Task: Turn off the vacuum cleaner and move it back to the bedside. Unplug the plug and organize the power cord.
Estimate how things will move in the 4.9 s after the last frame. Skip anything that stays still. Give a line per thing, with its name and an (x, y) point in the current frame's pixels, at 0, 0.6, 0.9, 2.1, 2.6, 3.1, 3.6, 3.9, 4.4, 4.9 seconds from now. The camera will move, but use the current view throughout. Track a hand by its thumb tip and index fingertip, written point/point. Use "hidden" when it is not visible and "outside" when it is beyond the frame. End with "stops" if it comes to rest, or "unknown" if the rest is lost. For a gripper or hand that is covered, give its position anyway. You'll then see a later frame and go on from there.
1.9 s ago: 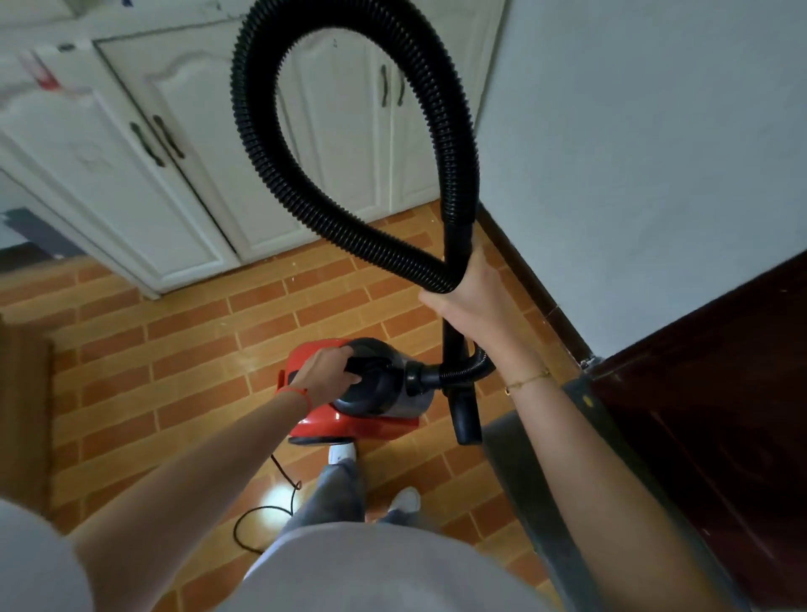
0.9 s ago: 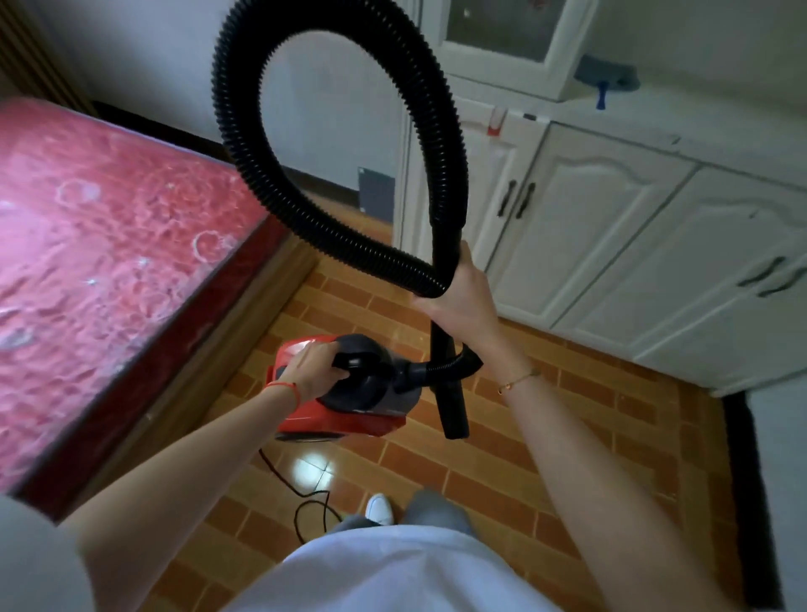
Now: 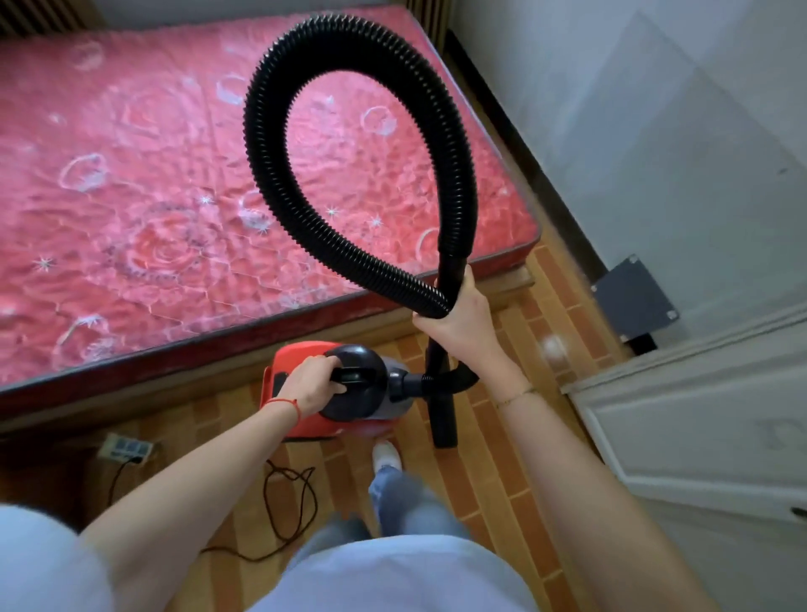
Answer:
red and black vacuum cleaner with hose: (345, 389) (352, 365) (352, 367) (352, 369) (345, 369) stops
left hand: (340, 385)/(338, 375) (351, 354)/(348, 348) (352, 356)/(349, 352) (348, 361)/(346, 351) (319, 350)/(313, 335) (264, 354)/(251, 332) (141, 443)/(115, 418) outside outside outside
right hand: (414, 315)/(440, 265) (385, 284)/(393, 256) (378, 301)/(389, 281) (360, 322)/(374, 295) (358, 319)/(373, 287) (321, 323)/(323, 289) (223, 383)/(220, 341) (106, 484)/(111, 432) outside outside

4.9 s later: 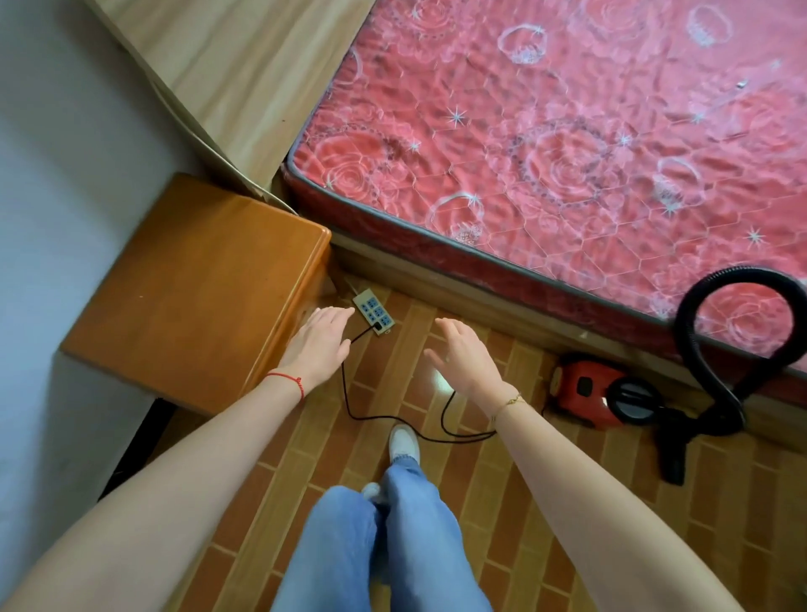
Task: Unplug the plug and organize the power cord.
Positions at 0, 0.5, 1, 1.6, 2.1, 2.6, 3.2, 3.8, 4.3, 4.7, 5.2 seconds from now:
black power cord with plug: (422, 434) (422, 434) (422, 434) (362, 438) (371, 431) (393, 424) (468, 431) (466, 437) (460, 428) (476, 373) (472, 370)
left hand: (347, 334)/(351, 302) (341, 317)/(355, 298) (370, 334)/(372, 310) (376, 328)/(375, 308) (358, 315)/(358, 311) (411, 343)/(413, 348) (474, 392)/(475, 390) (485, 429)/(489, 420) (473, 431)/(474, 419) (476, 396)/(472, 396) (493, 385)/(487, 388)
right hand: (427, 348)/(440, 315) (388, 335)/(393, 316) (374, 330)/(380, 316) (371, 319)/(380, 321) (386, 314)/(399, 316) (436, 326)/(447, 331) (503, 405)/(506, 405) (497, 451)/(497, 428) (487, 433)/(484, 426) (485, 396)/(491, 390) (506, 408)/(534, 388)

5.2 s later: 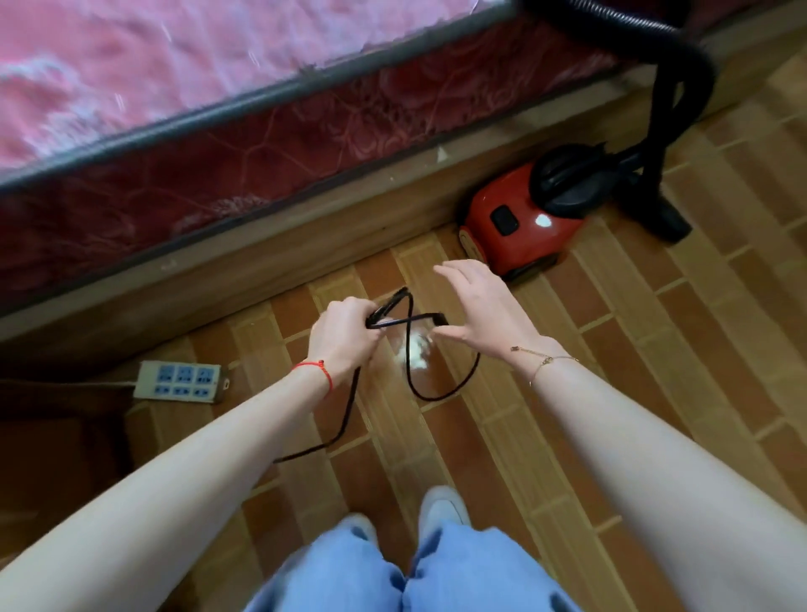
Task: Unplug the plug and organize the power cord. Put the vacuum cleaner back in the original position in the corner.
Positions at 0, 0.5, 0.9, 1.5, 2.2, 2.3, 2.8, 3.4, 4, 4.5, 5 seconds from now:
red and black vacuum cleaner with hose: (536, 209) (536, 209) (536, 209) (536, 209) (536, 209) (536, 209) (541, 206) (534, 215) (648, 152) outside outside
black power cord with plug: (385, 323) (452, 253) (553, 99) (553, 15) (536, 98) (539, 116) (512, 159) (492, 172) (671, 13) outside hidden
left hand: (382, 320)/(377, 332) (485, 180)/(460, 208) (585, 13)/(569, 45) outside (613, 91)/(585, 80) (614, 107)/(584, 89) (599, 159)/(575, 130) (583, 179)/(564, 157) (772, 27)/(741, 25) outside unknown
right hand: (430, 333)/(439, 266) (706, 197)/(721, 108) outside outside (721, 30)/outside (711, 46)/outside (663, 64)/outside (663, 44)/(671, 21) outside unknown

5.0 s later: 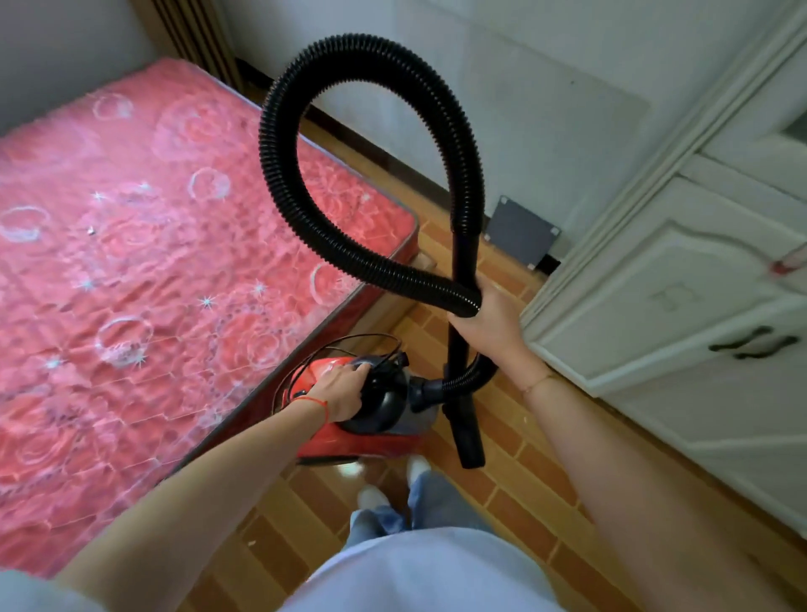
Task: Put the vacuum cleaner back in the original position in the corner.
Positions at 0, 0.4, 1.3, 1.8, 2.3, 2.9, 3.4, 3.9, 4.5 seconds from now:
red and black vacuum cleaner with hose: (366, 406) (399, 353) (478, 202) (490, 180) (490, 211) (478, 236) (481, 237) (485, 236) (488, 224)
black power cord with plug: (315, 353) (369, 294) (460, 154) (478, 140) (468, 184) (460, 217) (464, 221) (465, 220) (470, 209)
left hand: (354, 393)/(365, 375) (397, 335)/(406, 324) (478, 180)/(488, 176) (491, 168)/(506, 163) (492, 202)/(501, 202) (478, 233)/(488, 231) (480, 235)/(491, 235) (484, 240)/(493, 236) (482, 229)/(492, 217)
right hand: (448, 305)/(453, 283) (506, 261)/(514, 249) (579, 127)/(592, 118) (570, 135)/(585, 127) (541, 190)/(550, 185) (524, 224)/(532, 219) (524, 228)/(532, 223) (519, 227)/(535, 220) (509, 227)/(542, 214)

